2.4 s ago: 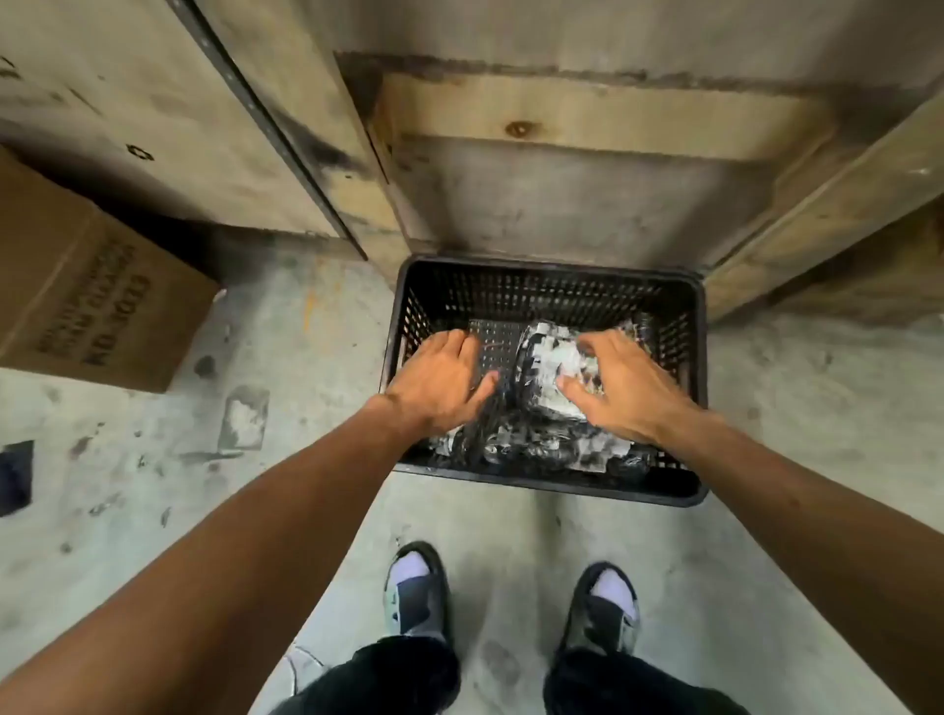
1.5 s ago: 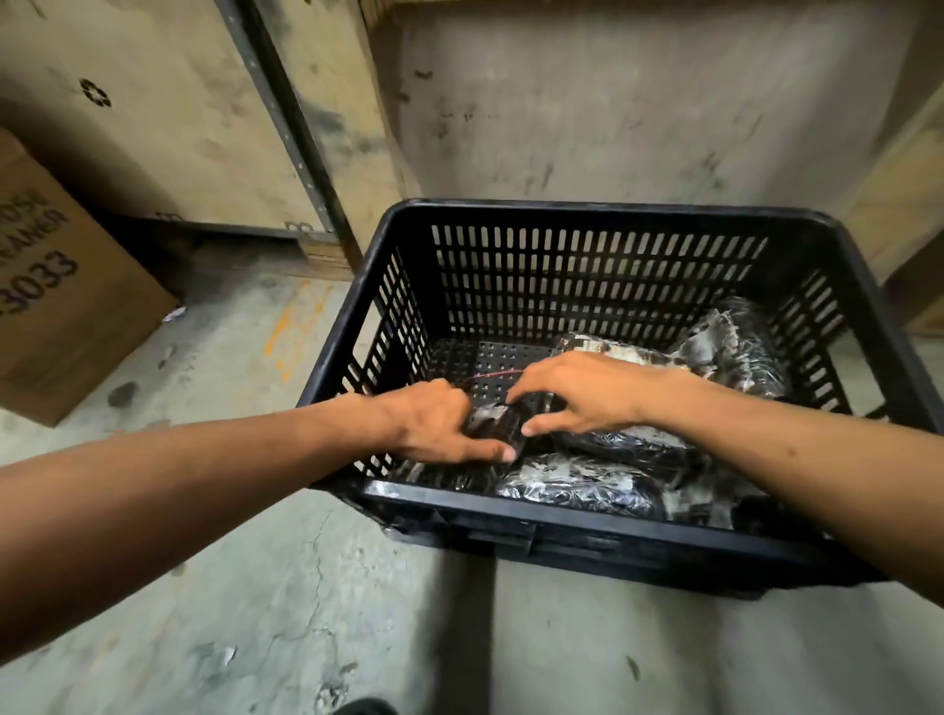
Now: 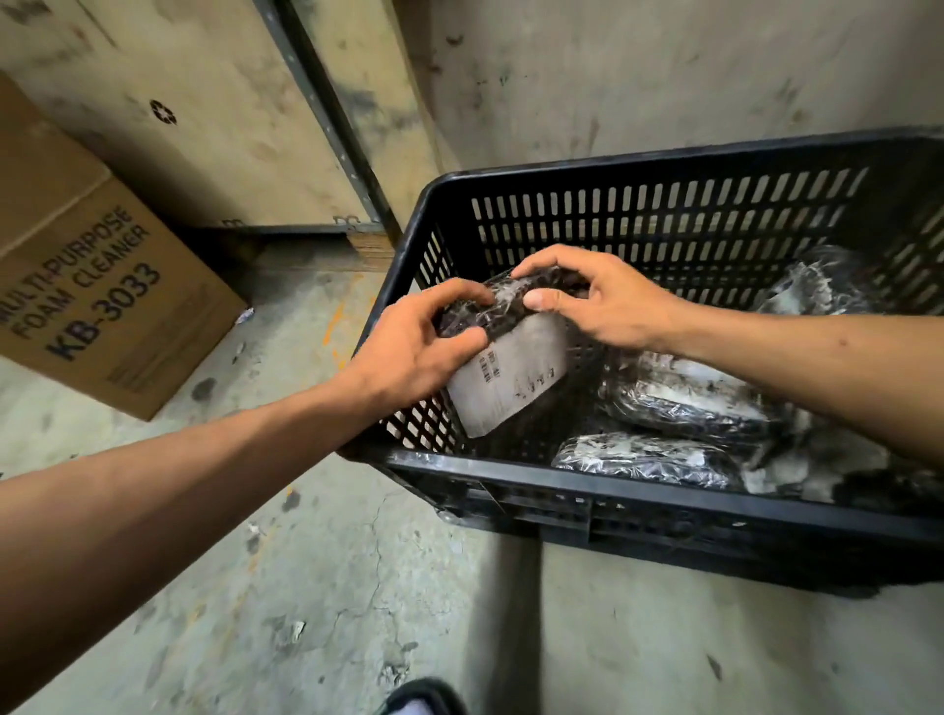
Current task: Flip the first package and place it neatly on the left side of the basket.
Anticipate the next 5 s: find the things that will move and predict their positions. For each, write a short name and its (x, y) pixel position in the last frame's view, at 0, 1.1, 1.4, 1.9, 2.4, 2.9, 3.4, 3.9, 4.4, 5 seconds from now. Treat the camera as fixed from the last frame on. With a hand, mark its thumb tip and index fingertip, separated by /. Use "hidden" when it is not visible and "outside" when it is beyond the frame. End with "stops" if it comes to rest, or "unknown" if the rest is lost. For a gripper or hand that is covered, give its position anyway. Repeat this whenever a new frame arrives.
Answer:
black plastic-wrapped package with white label: (513, 351) (529, 290) (521, 265) (522, 208) (538, 208) (538, 273) (533, 315) (523, 338) (524, 331) (522, 328)
left hand: (480, 334)/(494, 308) (492, 277)/(510, 235) (488, 260)/(484, 176) (499, 262)/(488, 131) (541, 259)/(481, 160) (533, 309)/(500, 218) (521, 341)/(499, 276) (522, 363)/(507, 309) (515, 396)/(507, 324) (512, 391)/(508, 319)
right hand: (526, 296)/(513, 278) (562, 298)/(539, 202) (547, 285)/(559, 210) (573, 228)/(581, 103) (595, 208)/(635, 101) (571, 310)/(589, 214) (551, 338)/(567, 273) (543, 365)/(552, 303) (548, 391)/(553, 325) (546, 385)/(557, 325)

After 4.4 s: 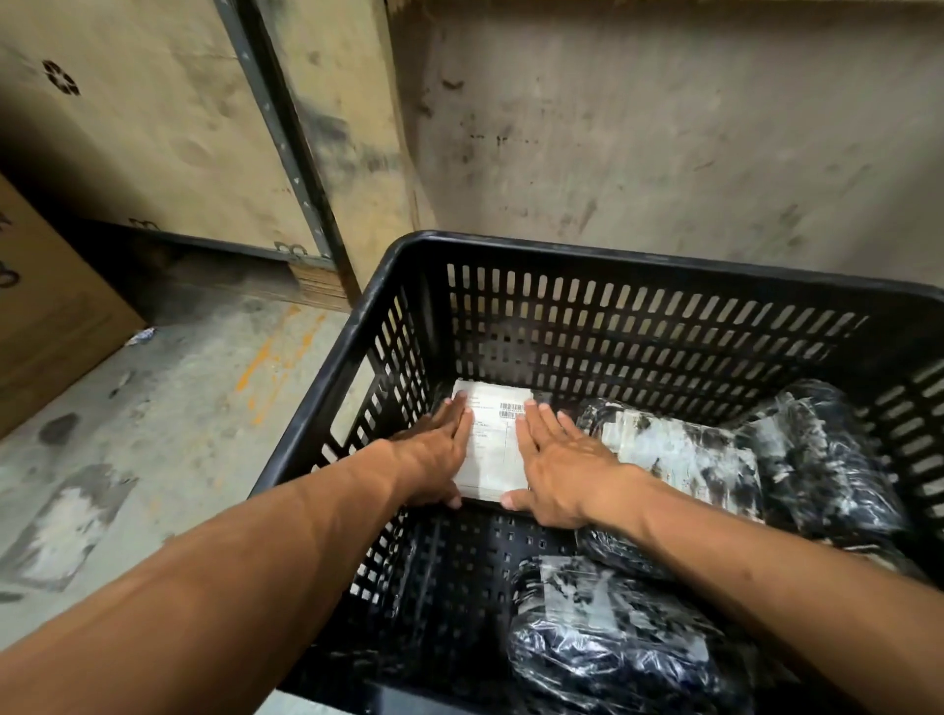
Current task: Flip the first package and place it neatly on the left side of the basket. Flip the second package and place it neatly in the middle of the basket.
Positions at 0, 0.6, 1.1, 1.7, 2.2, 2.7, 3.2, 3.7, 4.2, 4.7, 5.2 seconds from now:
black plastic-wrapped package with white label: (494, 441) (493, 438) (511, 486) (511, 486) (511, 486) (511, 486) (511, 486) (511, 486) (511, 486) hidden hidden
black plastic-wrapped package with white label: (679, 469) (679, 469) (679, 469) (666, 494) (709, 451) (717, 393) (716, 400) (650, 361) (599, 418) (524, 447) (496, 437)
left hand: (467, 495)/(466, 404) (464, 488)/(468, 398) (527, 514)/(530, 409) (608, 542)/(639, 470) (670, 442)/(678, 387) (658, 372)/(666, 304) (656, 374)/(672, 246) (593, 300)/(553, 189) (577, 412)/(518, 271) (528, 475)/(492, 348) (500, 458)/(474, 358)
right hand: (506, 495)/(518, 413) (505, 486)/(523, 412) (578, 470)/(566, 396) (711, 616)/(690, 465) (791, 483)/(718, 416) (804, 425)/(775, 332) (799, 365)/(808, 263) (708, 385)/(781, 230) (619, 441)/(657, 293) (531, 452)/(565, 353) (501, 450)/(538, 374)

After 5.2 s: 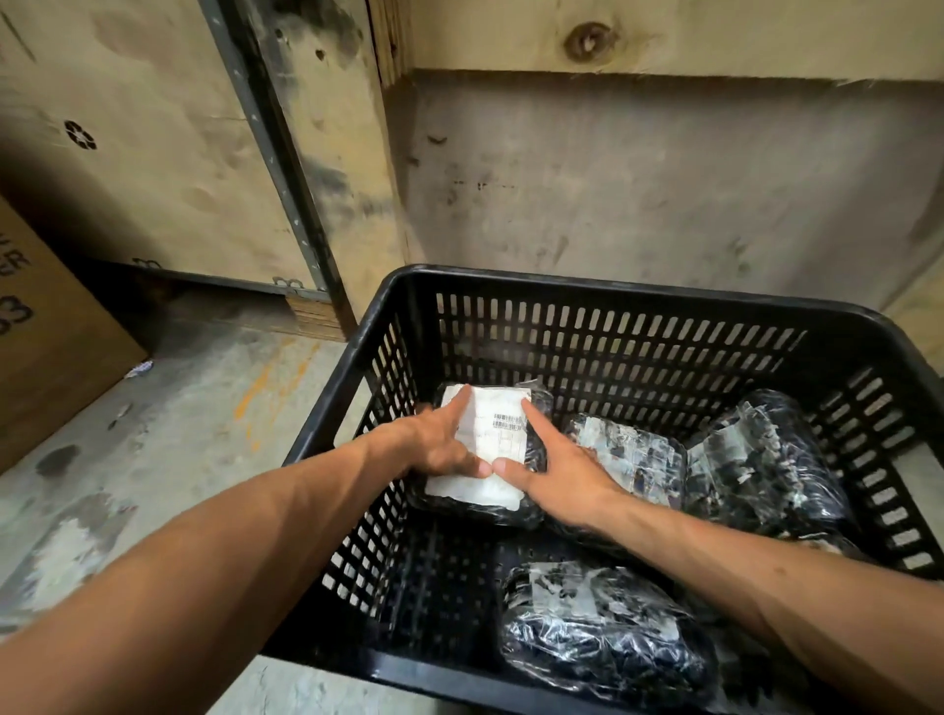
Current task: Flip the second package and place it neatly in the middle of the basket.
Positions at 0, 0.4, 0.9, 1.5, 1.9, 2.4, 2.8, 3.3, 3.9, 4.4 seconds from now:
black plastic-wrapped package with white label: (627, 464) (627, 464) (627, 464) (627, 464) (625, 494) (622, 485) (628, 469) (648, 441) (654, 415) (635, 380)
left hand: (489, 472)/(462, 380) (467, 517)/(465, 412) (449, 499)/(455, 404) (464, 508)/(471, 400) (577, 514)/(598, 431) (588, 539)/(605, 458) (608, 499)/(622, 457) (597, 455)/(632, 425) (615, 405)/(629, 337) (569, 331)/(581, 265)
right hand: (490, 464)/(521, 393) (507, 526)/(516, 414) (499, 509)/(500, 416) (534, 494)/(520, 409) (660, 530)/(641, 443) (639, 560)/(637, 454) (675, 513)/(660, 480) (697, 430)/(677, 437) (706, 354)/(688, 342) (667, 373)/(730, 257)

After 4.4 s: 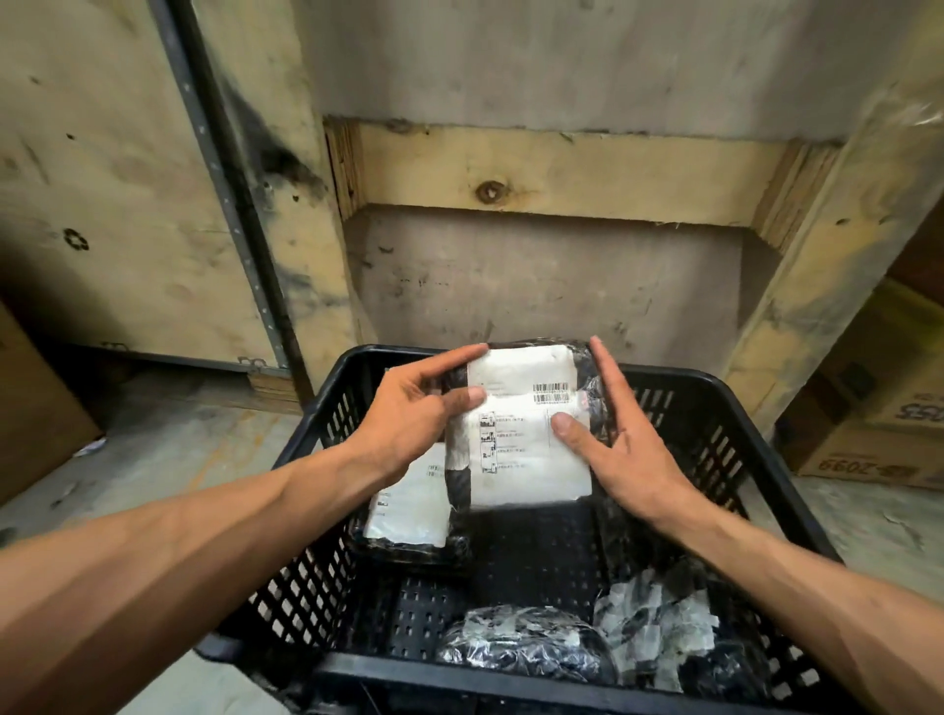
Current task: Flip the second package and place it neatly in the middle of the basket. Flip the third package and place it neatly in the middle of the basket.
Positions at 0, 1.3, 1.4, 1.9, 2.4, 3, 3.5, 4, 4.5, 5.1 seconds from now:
black plastic-wrapped package with white label: (525, 426) (471, 462) (444, 466) (423, 476) (412, 469) (413, 468) (403, 467) stops
black plastic-wrapped package with white label: (524, 646) (524, 646) (524, 646) (524, 646) (524, 646) (524, 646) (524, 646) (528, 603) (529, 591) (563, 497)
left hand: (482, 393)/(486, 344) (456, 469)/(424, 411) (427, 471)/(396, 420) (421, 500)/(397, 435) (383, 502)/(375, 439) (401, 508)/(387, 438) (456, 574)/(457, 506) (513, 565)/(497, 578) (520, 573)/(527, 535) (529, 453)/(535, 396)
right hand: (551, 421)/(587, 338) (463, 513)/(508, 411) (433, 512)/(477, 417) (437, 536)/(455, 437) (423, 522)/(439, 441) (427, 519)/(438, 439) (516, 586)/(496, 508) (561, 574)/(540, 556) (569, 619)/(545, 553) (605, 427)/(602, 385)

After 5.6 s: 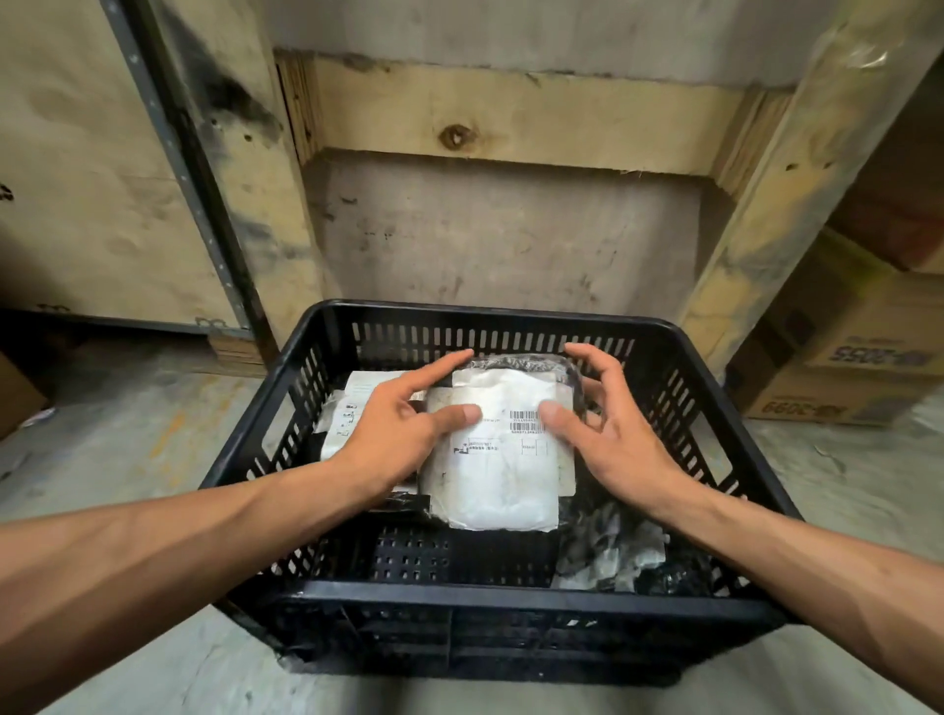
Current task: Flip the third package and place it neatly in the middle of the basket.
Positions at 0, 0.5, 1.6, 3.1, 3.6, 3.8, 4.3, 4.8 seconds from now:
black plastic-wrapped package with white label: (501, 445) (508, 404) (518, 464) (527, 464) stops
black plastic-wrapped package with white label: (631, 557) (631, 557) (631, 557) (631, 557) (639, 555) (641, 554) (589, 530) (546, 506)
left hand: (480, 412)/(475, 350) (508, 422)/(476, 339) (503, 504)/(492, 419) (561, 530)/(521, 473) (677, 550)/(595, 573) (673, 563)/(596, 576) (587, 560)/(582, 536) (509, 463)/(524, 438)
right hand: (540, 411)/(561, 349) (531, 419)/(551, 355) (534, 503)/(538, 431) (561, 490)/(545, 453) (696, 559)/(637, 527) (670, 552)/(628, 525) (592, 516)/(575, 484) (576, 487)/(544, 428)

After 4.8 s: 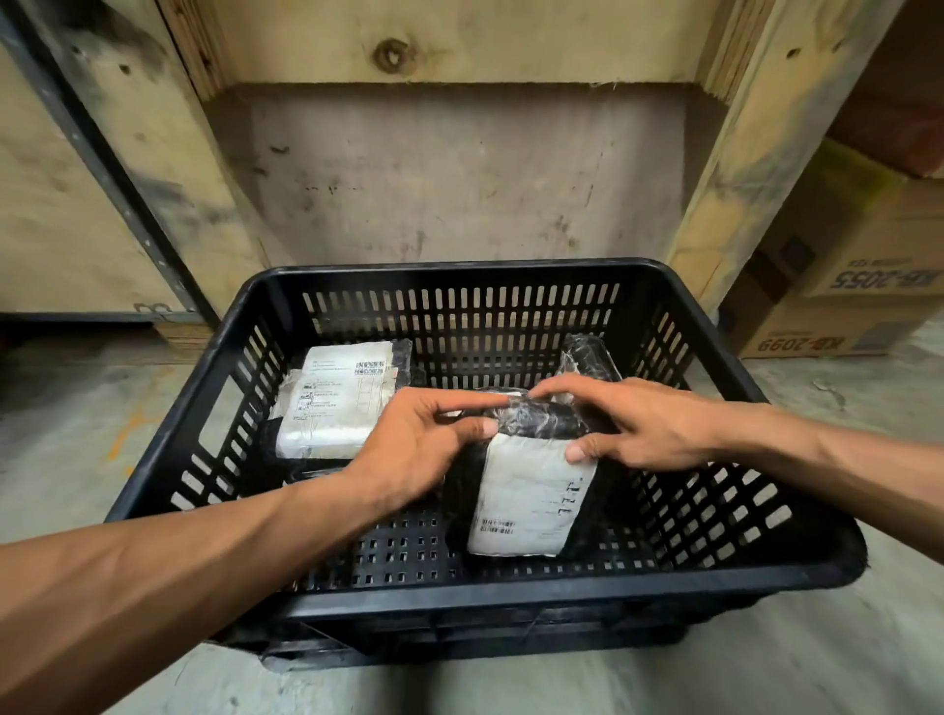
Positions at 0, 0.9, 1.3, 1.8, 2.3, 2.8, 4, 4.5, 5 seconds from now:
black plastic-wrapped package with white label: (528, 479) (479, 433) (495, 351) (482, 368) (498, 333) (510, 380) (498, 421) (489, 419) (485, 420)
left hand: (486, 434)/(500, 404) (458, 374)/(464, 356) (448, 376)/(437, 286) (431, 363)/(441, 311) (465, 357)/(396, 260) (497, 404)/(478, 299) (495, 436)/(468, 377) (485, 462)/(468, 404) (474, 456)/(462, 407)
right hand: (561, 453)/(523, 392) (530, 401)/(495, 323) (550, 346)/(544, 289) (537, 386)/(507, 287) (536, 356)/(553, 278) (525, 402)/(528, 302) (513, 447)/(507, 372) (524, 480)/(501, 394) (519, 480)/(494, 400)

